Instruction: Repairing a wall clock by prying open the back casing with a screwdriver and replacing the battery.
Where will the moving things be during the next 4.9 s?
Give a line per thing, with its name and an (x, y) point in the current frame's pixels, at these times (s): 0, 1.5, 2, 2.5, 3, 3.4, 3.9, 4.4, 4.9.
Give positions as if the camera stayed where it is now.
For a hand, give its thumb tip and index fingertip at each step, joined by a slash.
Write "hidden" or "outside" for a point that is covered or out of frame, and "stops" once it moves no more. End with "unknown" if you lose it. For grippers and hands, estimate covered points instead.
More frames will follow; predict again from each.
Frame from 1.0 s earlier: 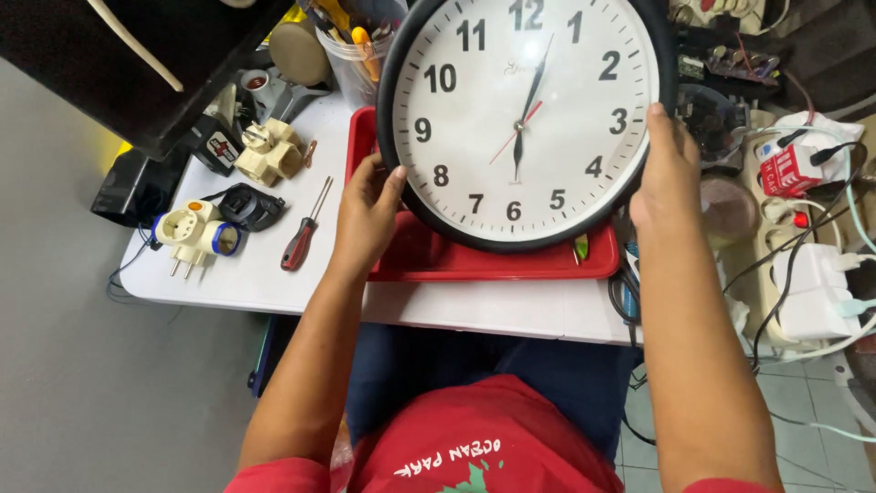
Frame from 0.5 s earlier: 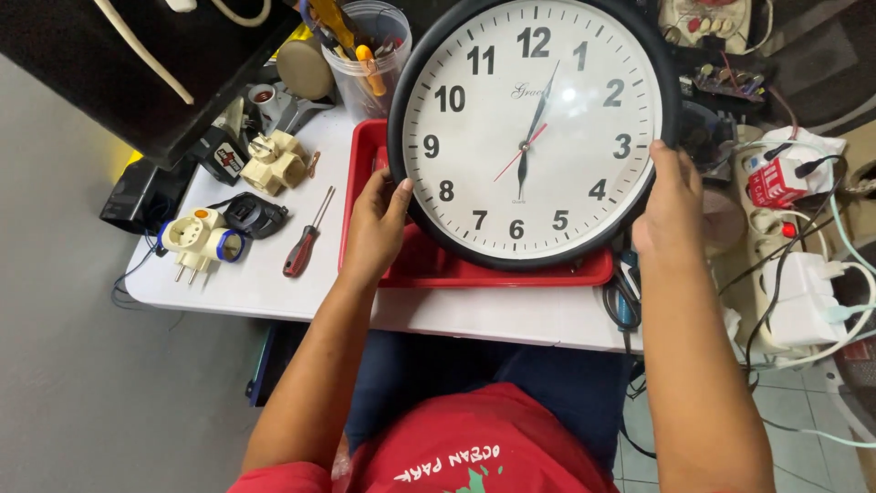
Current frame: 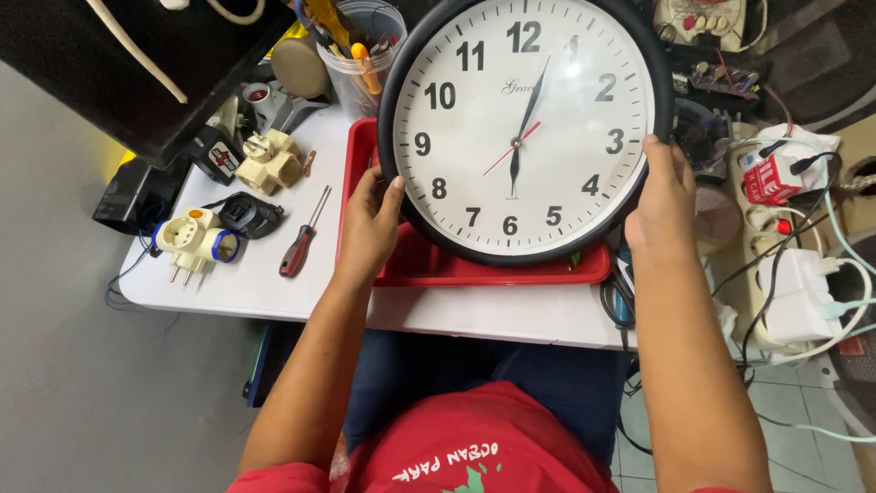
round black-rimmed wall clock: (523, 127) (130, 206) (63, 203) outside outside outside outside (11, 139) (25, 134)
left hand: (398, 177)/(400, 163) (9, 372)/(10, 340) unknown
right hand: (644, 134)/(641, 143) (384, 143)/(369, 141) (463, 150)/(435, 157) (509, 153)/(476, 161) (535, 170)/(506, 179) (563, 193)/(536, 202) (581, 202)/(553, 209) (582, 207)/(556, 216) (579, 212)/(553, 219)

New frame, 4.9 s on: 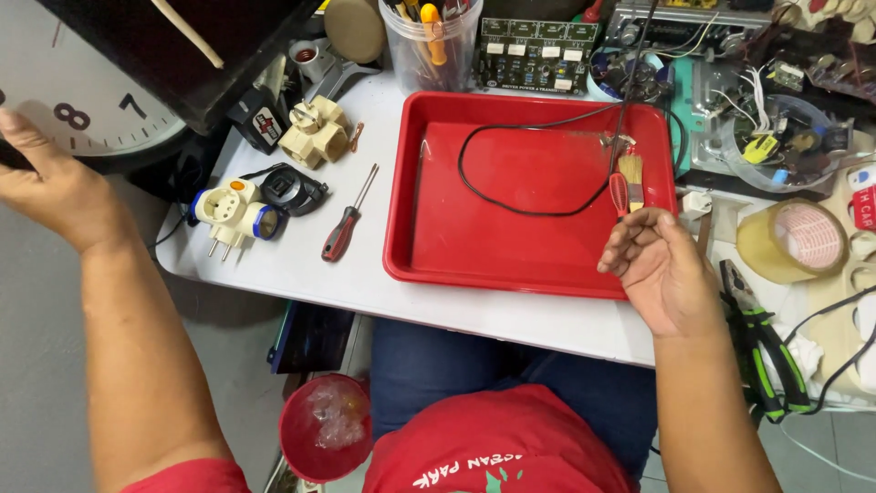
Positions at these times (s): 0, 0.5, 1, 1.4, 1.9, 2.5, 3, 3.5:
round black-rimmed wall clock: (62, 82) (74, 82) (102, 97) (94, 99) (65, 91) (64, 80) (61, 79) (88, 85)
left hand: (3, 121)/outside (21, 120)/outside (37, 119)/(53, 118) (32, 115)/(41, 112) (2, 113)/(28, 110) (14, 103)/(42, 111) (3, 91)/(24, 98) (16, 185)/(47, 164)

